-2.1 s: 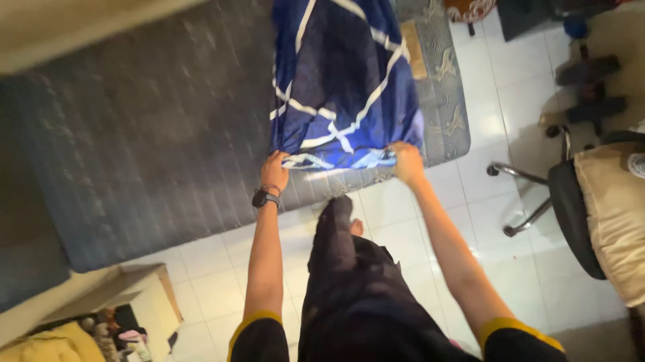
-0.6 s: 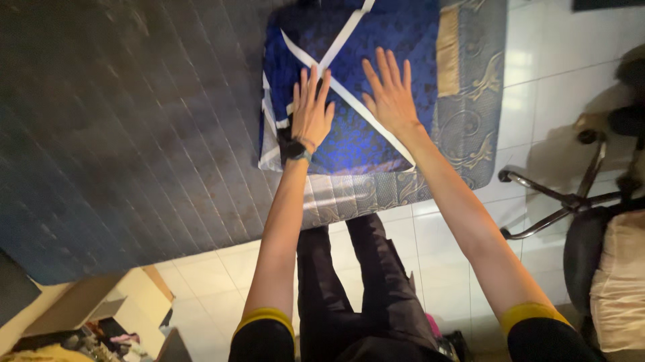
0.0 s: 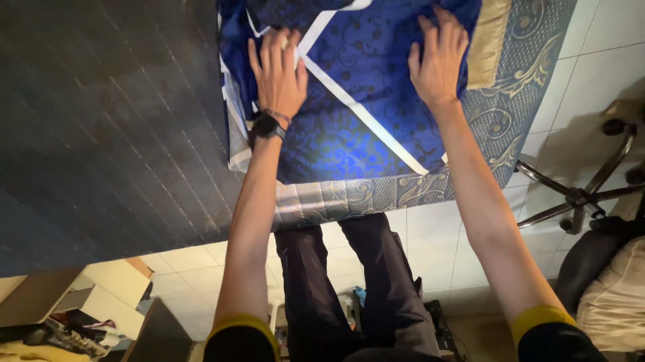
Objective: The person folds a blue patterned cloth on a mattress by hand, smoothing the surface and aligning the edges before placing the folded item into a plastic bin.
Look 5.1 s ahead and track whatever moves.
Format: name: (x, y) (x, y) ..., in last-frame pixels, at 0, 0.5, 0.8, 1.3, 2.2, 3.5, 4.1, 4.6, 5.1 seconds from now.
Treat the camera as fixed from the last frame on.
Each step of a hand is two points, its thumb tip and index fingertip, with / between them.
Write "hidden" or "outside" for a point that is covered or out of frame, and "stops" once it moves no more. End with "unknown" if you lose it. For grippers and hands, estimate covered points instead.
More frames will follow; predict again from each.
blue patterned cloth with white stripes: (348, 85) (351, 82) (342, 78) (333, 100) (351, 112) hidden (332, 116) (310, 114) (323, 107)
left hand: (306, 57)/(298, 25) (262, 33)/outside (326, 120)/(316, 88) (239, 158)/(207, 147) (284, 172)/(279, 160) unknown
right hand: (409, 46)/(422, 12) (413, 11)/outside (364, 113)/(368, 77) (455, 148)/(478, 128) (418, 170)/(418, 164) (454, 242)/(445, 238) (426, 136)/(450, 124) (394, 133)/(395, 116) (424, 46)/(436, 36)

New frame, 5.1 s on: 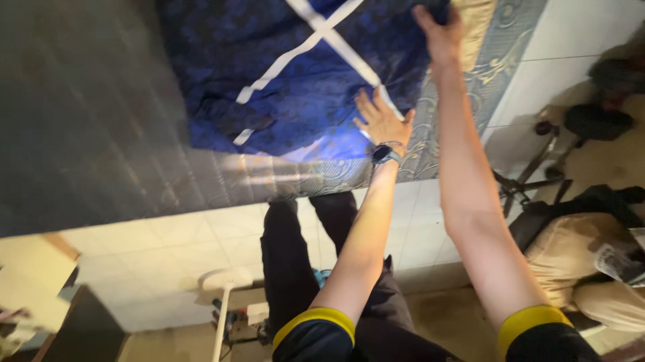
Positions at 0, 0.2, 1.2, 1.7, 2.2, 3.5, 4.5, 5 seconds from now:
blue patterned cloth with white stripes: (302, 70) (303, 55) (245, 84) (258, 92) (266, 108) (274, 122) (257, 82) (253, 73)
left hand: (415, 111)/(374, 86) (419, 110)/(383, 92) (233, 130)/(202, 105) (270, 120)/(246, 89) (218, 114)/(189, 105) (203, 121)/(214, 111) (250, 65)/(235, 33) (230, 52)/(208, 19)
right hand: (416, 12)/(427, 4) (413, 16)/(422, 5) (207, 31)/(218, 25) unknown

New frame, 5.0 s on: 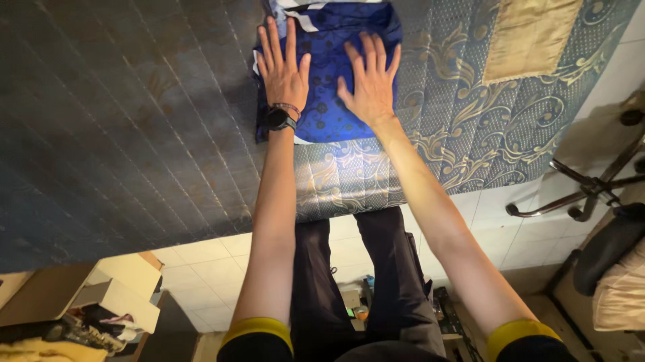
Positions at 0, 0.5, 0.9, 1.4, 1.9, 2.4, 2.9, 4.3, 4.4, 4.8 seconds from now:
blue patterned cloth with white stripes: (329, 72) (335, 78) (326, 87) (341, 98) (405, 223) (519, 344) outside outside outside hidden
left hand: (309, 53)/(290, 19) (302, 63)/(277, 33) (282, 86)/(256, 63) (303, 99)/(296, 89) (333, 254)/(332, 224) outside/(411, 305) outside outside outside unknown
right hand: (337, 81)/(346, 40) (361, 60)/(365, 28) (366, 94)/(375, 61) (380, 88)/(385, 78) (454, 259)/(445, 225) outside/(534, 335) outside outside outside unknown

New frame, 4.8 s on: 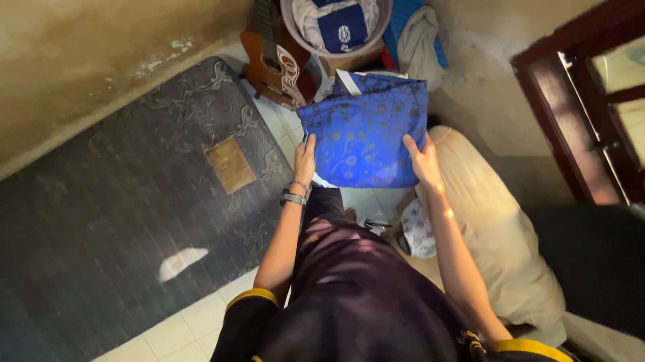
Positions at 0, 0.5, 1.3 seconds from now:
blue patterned cloth with white stripes: (365, 131) (354, 26) (342, 17)
left hand: (313, 135)/(318, 146) (311, 45)/(311, 46) (340, 42)/(328, 14)
right hand: (407, 137)/(408, 128) (388, 19)/(396, 12) (352, 59)/(350, 28)

